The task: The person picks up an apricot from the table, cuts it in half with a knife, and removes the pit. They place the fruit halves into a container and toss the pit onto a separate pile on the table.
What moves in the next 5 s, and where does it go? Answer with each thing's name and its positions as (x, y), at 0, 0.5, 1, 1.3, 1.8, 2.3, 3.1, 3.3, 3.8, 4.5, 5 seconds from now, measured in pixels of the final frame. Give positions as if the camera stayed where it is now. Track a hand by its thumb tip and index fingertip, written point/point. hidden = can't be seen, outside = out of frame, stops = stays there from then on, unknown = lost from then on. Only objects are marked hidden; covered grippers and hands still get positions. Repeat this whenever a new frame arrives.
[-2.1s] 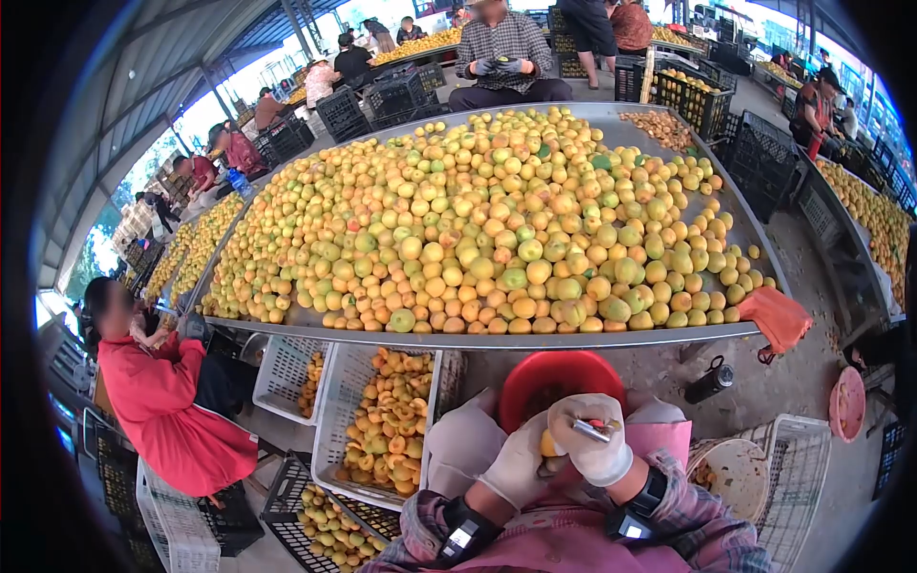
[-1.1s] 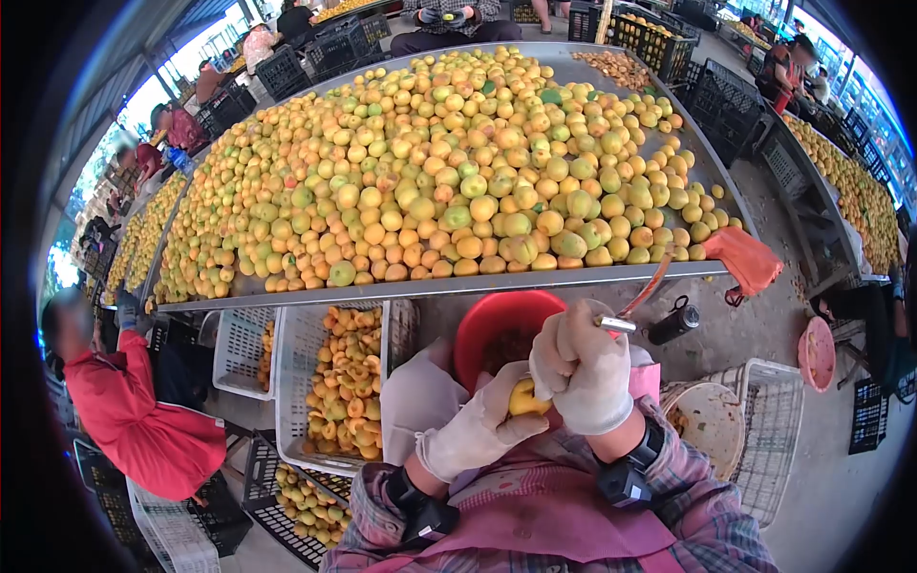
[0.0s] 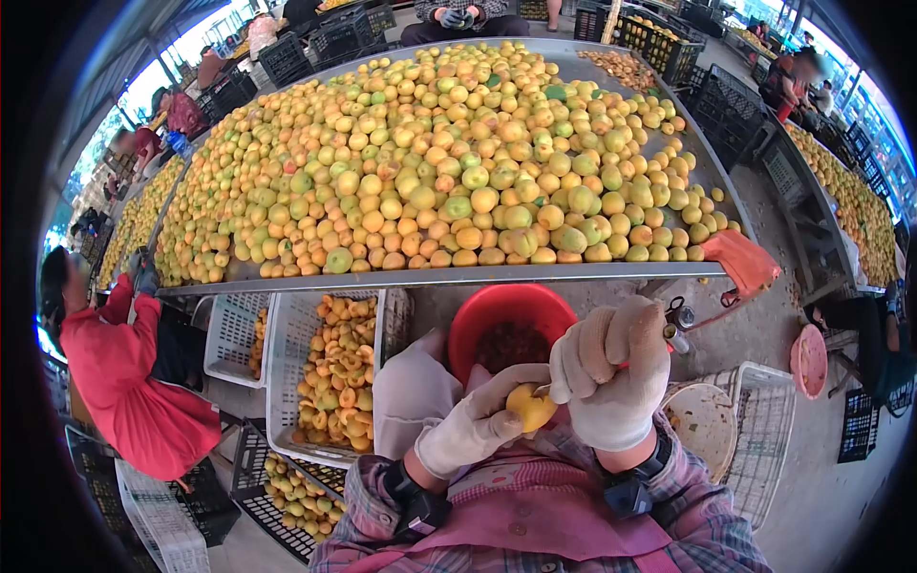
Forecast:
red-handled pitting knife: (652, 344) (640, 332) (605, 336) (585, 380) (498, 470) (576, 325) (537, 299) (488, 333) (485, 343) (613, 321) (602, 320)
yellow apricot: (530, 407) (526, 407) (513, 392) (510, 394) (507, 373) (497, 376) (435, 368) (356, 372) (309, 383) (502, 378) (511, 391)
left hand: (520, 423)/(550, 382) (530, 404)/(530, 368) (533, 405)/(514, 352) (539, 411)/(525, 351) (498, 348)/(519, 360) (517, 375)/(518, 345) (424, 379)/(433, 330) (347, 381)/(345, 345) (285, 382)/(312, 366) (514, 379)/(496, 341) (528, 384)/(535, 366)
right hand: (647, 303)/(619, 361) (625, 293)/(591, 349) (557, 299)/(559, 349) (526, 364)/(527, 373) (458, 470)/(468, 448) (516, 310)/(528, 338) (541, 249)/(520, 287) (466, 313)/(460, 336) (464, 326)/(462, 346) (582, 291)/(568, 343) (531, 338)/(544, 349)

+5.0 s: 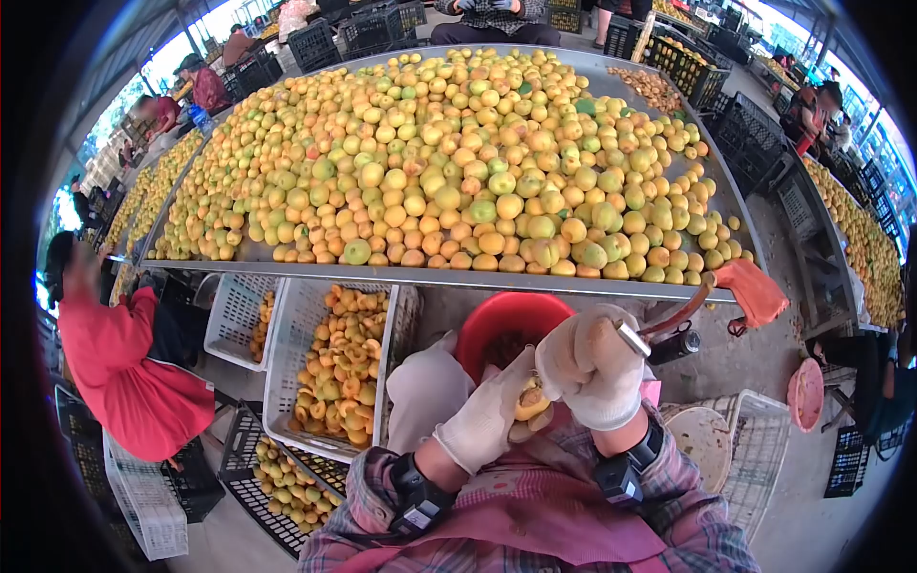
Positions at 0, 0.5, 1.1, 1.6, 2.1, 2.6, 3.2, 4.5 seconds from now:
red-handled pitting knife: (632, 338) (607, 323) (589, 361) (609, 352) (628, 335) (562, 383) (604, 368) (513, 363)
yellow apricot: (530, 400) (535, 422) (528, 428) (529, 435) (528, 408) (509, 420) (519, 431) (488, 368)
left hand: (548, 394)/(555, 377) (558, 426)/(571, 395) (531, 447)/(550, 419) (548, 458)/(557, 433) (506, 367)/(550, 402) (521, 426)/(516, 389) (542, 440)/(542, 406) (494, 389)/(481, 337)
right hand: (562, 350)/(573, 361) (622, 282)/(613, 338) (552, 360)/(558, 392) (601, 348)/(588, 389) (618, 315)/(600, 365) (517, 393)/(512, 386) (588, 369)/(575, 401) (489, 378)/(497, 361)

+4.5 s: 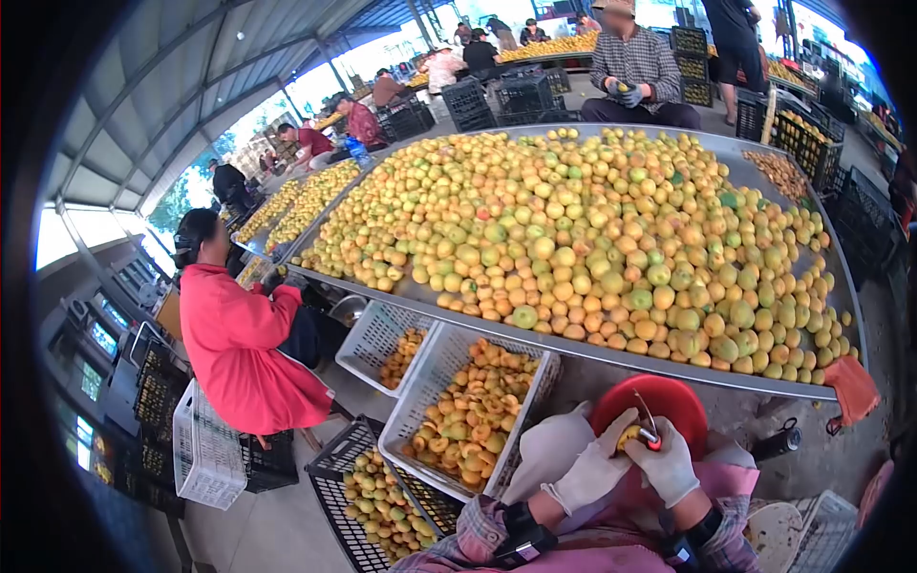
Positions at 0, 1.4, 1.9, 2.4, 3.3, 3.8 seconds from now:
red-handled pitting knife: (651, 435) (693, 441) (736, 442) (718, 457) (660, 481) (717, 457)
yellow apricot: (629, 437) (626, 454) (641, 463) (644, 465) (646, 456) (646, 451)
left hand: (629, 455)/(630, 410) (633, 461)/(638, 437) (653, 476)/(658, 453) (664, 480)/(664, 460) (659, 480)/(664, 461) (667, 466)/(666, 442)
right hand: (629, 445)/(638, 432) (686, 419)/(671, 424) (720, 420)/(701, 442) (689, 440)/(681, 458) (632, 482)/(641, 477) (681, 445)/(682, 442)

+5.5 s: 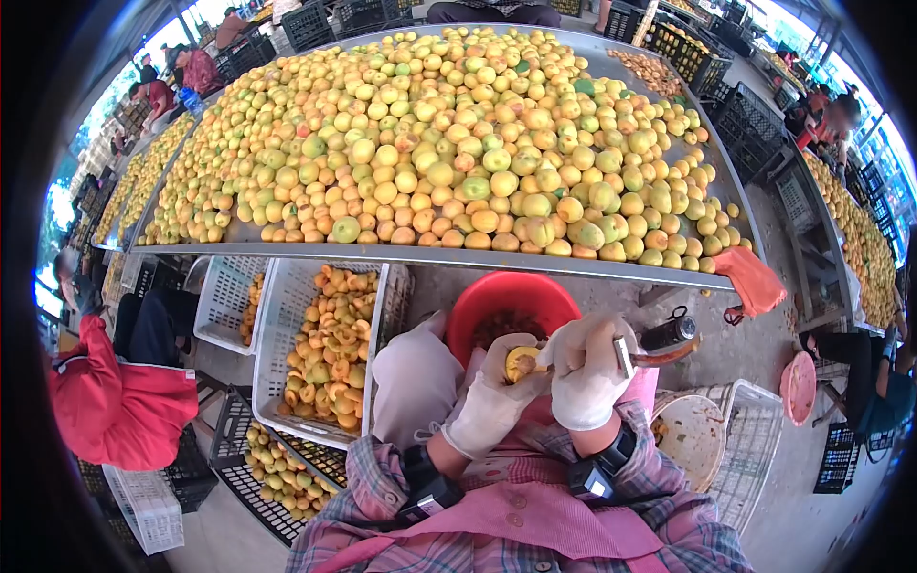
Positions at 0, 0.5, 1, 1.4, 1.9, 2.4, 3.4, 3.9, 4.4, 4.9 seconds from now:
red-handled pitting knife: (625, 358) (585, 362) (573, 356) (617, 331) (623, 351) (595, 361) (618, 337) (574, 364) (590, 346) (585, 337)
yellow apricot: (521, 364) (513, 366) (510, 368) (516, 372) (515, 384) (512, 391) (523, 399) (521, 410) (520, 420) (491, 370)
left hand: (545, 378)/(535, 345) (534, 374)/(526, 347) (533, 373)/(530, 349) (532, 384)/(530, 358) (539, 398)/(541, 370) (543, 409)/(543, 391) (535, 395)/(544, 408) (527, 398)/(530, 389) (535, 434)/(542, 401) (466, 338)/(512, 369)
right hand: (590, 321)/(582, 347) (529, 352)/(529, 358) (536, 337)/(534, 344) (589, 306)/(580, 338) (587, 326)/(585, 357) (538, 370)/(534, 369) (605, 310)/(593, 350) (527, 359)/(525, 363) (580, 334)/(563, 380) (567, 315)/(548, 327)

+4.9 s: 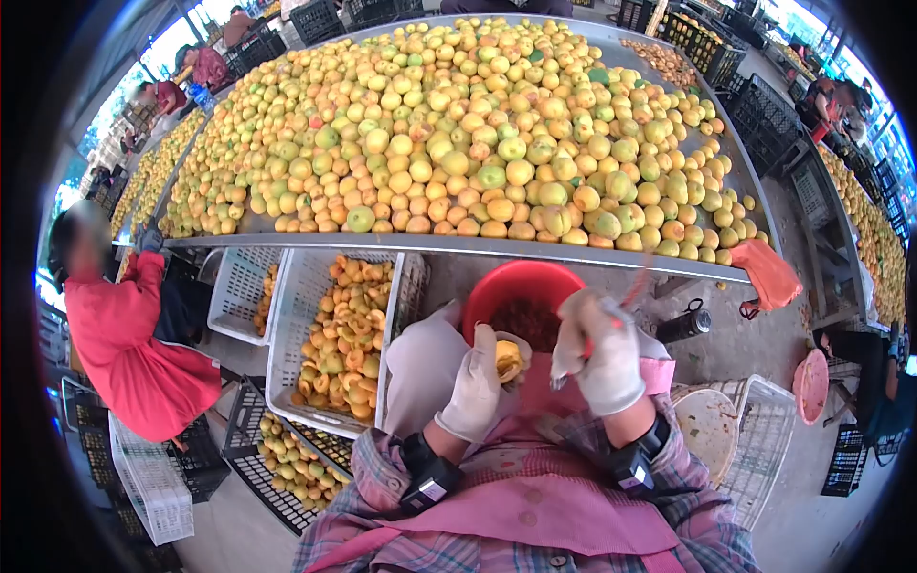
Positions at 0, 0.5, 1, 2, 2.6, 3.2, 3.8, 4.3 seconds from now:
red-handled pitting knife: (602, 327) (504, 330) (525, 344) (594, 338) (626, 334) (633, 192) (615, 216) (615, 323)
yellow apricot: (506, 360) (475, 327) (471, 339) hidden hidden hidden hidden hidden
left hand: (481, 326)/(527, 359) (451, 308)/(493, 321) (488, 330)/(499, 323) (337, 350)/(336, 349) (403, 457)/(406, 454) (429, 362)/(425, 368) (460, 251)/(444, 260) (359, 381)/(376, 383)
right hand: (584, 304)/(564, 316) (478, 339)/(476, 309) (509, 334)/(478, 319) (599, 303)/(571, 294) (634, 303)/(608, 298) (644, 193)/(627, 203) (625, 208)/(602, 205) (630, 296)/(608, 298)

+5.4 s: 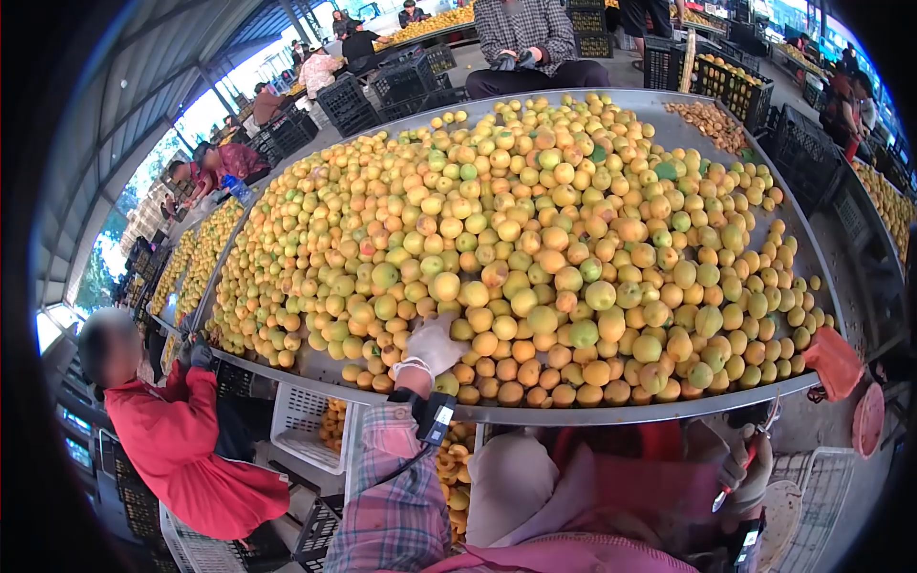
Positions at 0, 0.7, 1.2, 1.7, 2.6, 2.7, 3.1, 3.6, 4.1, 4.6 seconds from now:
red-handled pitting knife: (749, 453) (663, 454) (653, 476) (651, 480) (671, 487) (674, 486) (678, 489) (677, 496) (675, 489) (669, 492)
yellow apricot: (458, 329) (525, 409) (610, 456) (625, 463) (657, 465) (658, 464) (665, 468) (659, 475) (654, 476) (649, 478)
left hand: (466, 346)/(453, 317) (496, 408)/(535, 391) (621, 475)/(618, 433) (642, 484)/(632, 442) (662, 485)/(660, 444) (670, 489)/(663, 442) (669, 487)/(669, 454) (673, 499)/(660, 449) (666, 502)/(656, 445) (667, 507)/(649, 456)
right hand: (766, 435)/(749, 431) (672, 439)/(652, 424) (652, 483)/(651, 440) (642, 495)/(666, 446) (654, 492)/(690, 441) (658, 491)/(690, 439) (666, 495)/(697, 442) (660, 501)/(688, 448) (656, 499)/(676, 444) (650, 504)/(670, 448)

